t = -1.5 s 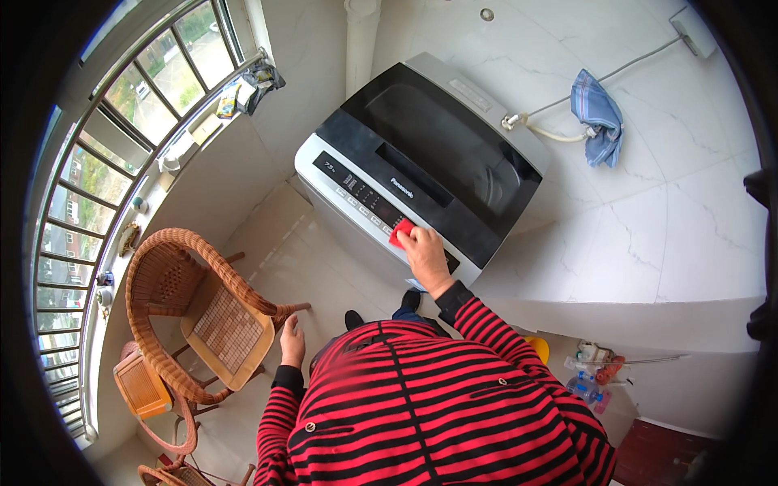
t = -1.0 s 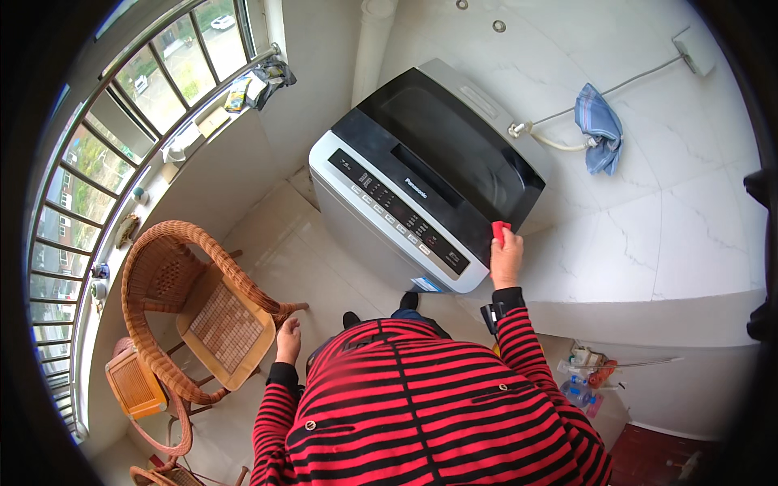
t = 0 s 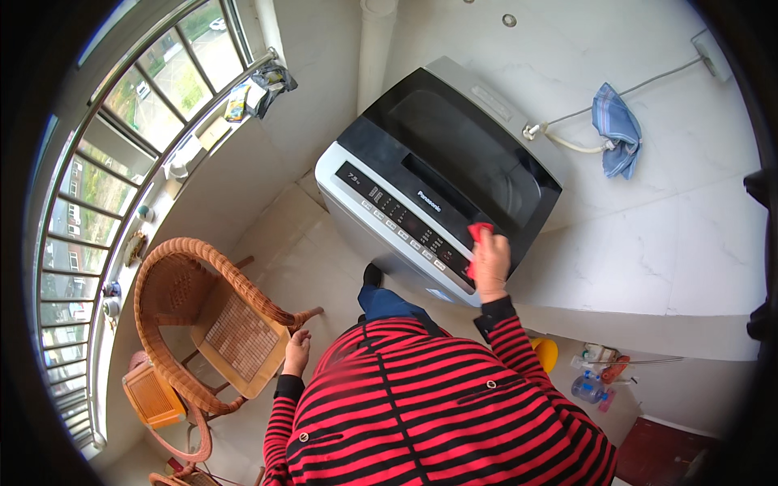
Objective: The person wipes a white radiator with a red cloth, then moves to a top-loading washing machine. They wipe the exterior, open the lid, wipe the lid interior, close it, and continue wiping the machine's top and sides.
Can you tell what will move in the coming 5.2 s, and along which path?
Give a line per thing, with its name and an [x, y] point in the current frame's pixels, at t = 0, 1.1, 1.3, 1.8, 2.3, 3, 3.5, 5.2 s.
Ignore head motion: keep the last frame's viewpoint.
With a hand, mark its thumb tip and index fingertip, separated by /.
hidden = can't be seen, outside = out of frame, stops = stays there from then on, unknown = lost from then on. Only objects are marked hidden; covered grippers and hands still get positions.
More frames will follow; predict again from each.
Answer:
red cloth: [479, 234] [482, 211] [429, 165] [351, 157] [508, 270] [406, 142] [533, 203] [420, 86]
left hand: [306, 337]/[306, 329] [342, 169]/[340, 140] [342, 179]/[348, 142] [339, 188]/[349, 152] [338, 183]/[349, 147] [336, 179]/[351, 144] [334, 182]/[349, 148] [332, 187]/[341, 153]
right hand: [479, 244]/[482, 230] [473, 216]/[487, 206] [419, 176]/[429, 164] [350, 174]/[354, 161] [495, 262]/[505, 264] [406, 156]/[410, 153] [524, 205]/[528, 207] [418, 97]/[418, 94]

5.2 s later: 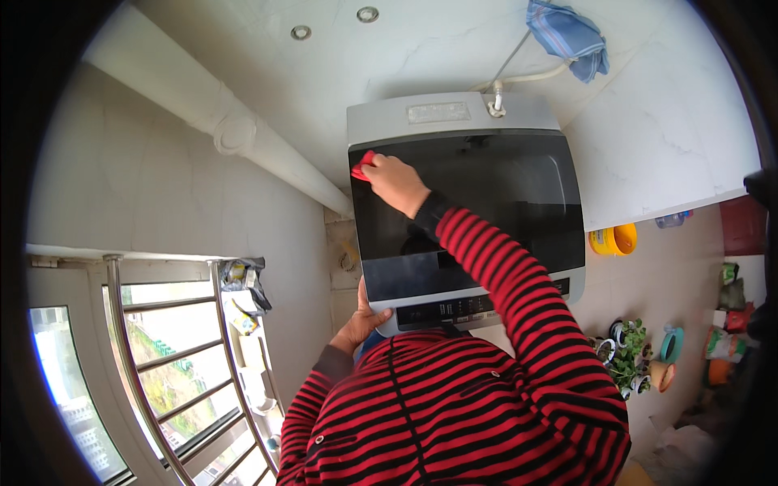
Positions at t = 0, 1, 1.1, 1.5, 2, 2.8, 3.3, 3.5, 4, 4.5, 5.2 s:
red cloth: [363, 166] [423, 275] [388, 287] [485, 303] [546, 256] [537, 232] [490, 227] [572, 224] [413, 218] [542, 170] [531, 137]
left hand: [390, 313]/[362, 276] [355, 283]/[344, 247] [354, 269]/[342, 235] [386, 282]/[392, 246] [378, 277]/[385, 246] [378, 279]/[383, 248] [377, 281]/[375, 244] [379, 280]/[377, 245] [380, 276]/[370, 241] stops
right hand: [374, 178]/[370, 174] [419, 295]/[420, 284] [390, 306]/[387, 292] [481, 316]/[485, 303] [538, 267]/[541, 262] [532, 246]/[537, 241] [494, 242]/[496, 235] [575, 227]/[577, 221] [418, 234]/[420, 231] [538, 176]/[540, 174] [537, 145]/[537, 146]

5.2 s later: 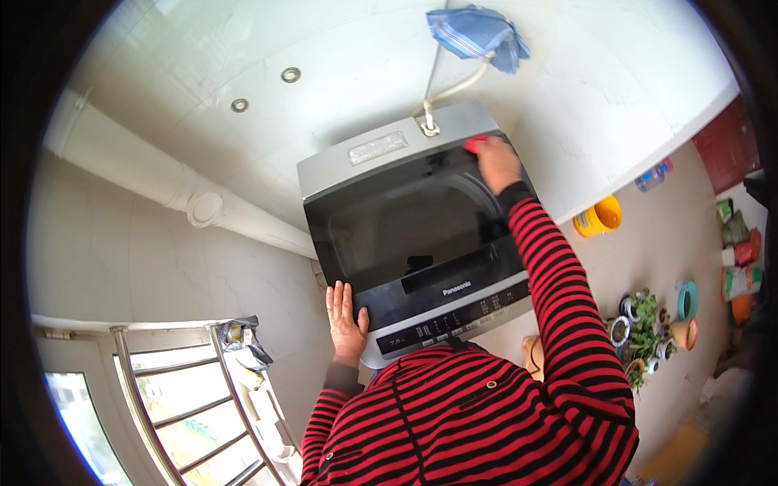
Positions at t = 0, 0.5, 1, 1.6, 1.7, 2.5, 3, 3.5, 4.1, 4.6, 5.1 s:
red cloth: [474, 145] [320, 198] [364, 297] [553, 239] [529, 240] [343, 328] [466, 306] [556, 256] [522, 268] [410, 316] [410, 313]
left hand: [364, 309]/[347, 284] [365, 308]/[349, 284] [349, 309]/[325, 295] [345, 307]/[329, 289] [346, 306]/[329, 288] [311, 305]/[308, 288] [371, 309]/[367, 281] [362, 302]/[349, 277] [344, 302]/[327, 280] stops
right hand: [481, 151]/[483, 152] [319, 209]/[325, 208] [380, 310]/[368, 301] [546, 252]/[552, 233] [521, 256]/[527, 239] [354, 348]/[346, 341] [460, 321]/[466, 310] [551, 268]/[552, 261] [524, 284]/[522, 274] [416, 336]/[407, 321] [418, 327]/[414, 319]

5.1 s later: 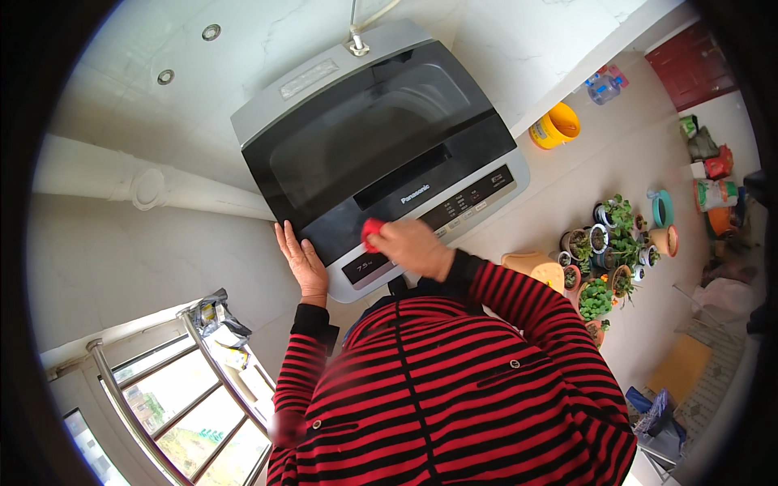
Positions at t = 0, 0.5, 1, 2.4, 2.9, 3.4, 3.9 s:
red cloth: [372, 234] [513, 145] [499, 146] [444, 144] [484, 168] [398, 39] [360, 57]
left hand: [304, 240]/[286, 221] [296, 248]/[280, 229] [405, 217]/[389, 190] [422, 202]/[406, 179] [426, 202]/[408, 179] [412, 218]/[386, 205] [414, 221]/[388, 208]
right hand: [383, 248]/[378, 240] [521, 161]/[516, 146] [505, 162]/[499, 143] [461, 146]/[450, 146] [497, 169]/[489, 163] [407, 35]/[400, 37] [370, 56]/[360, 60]

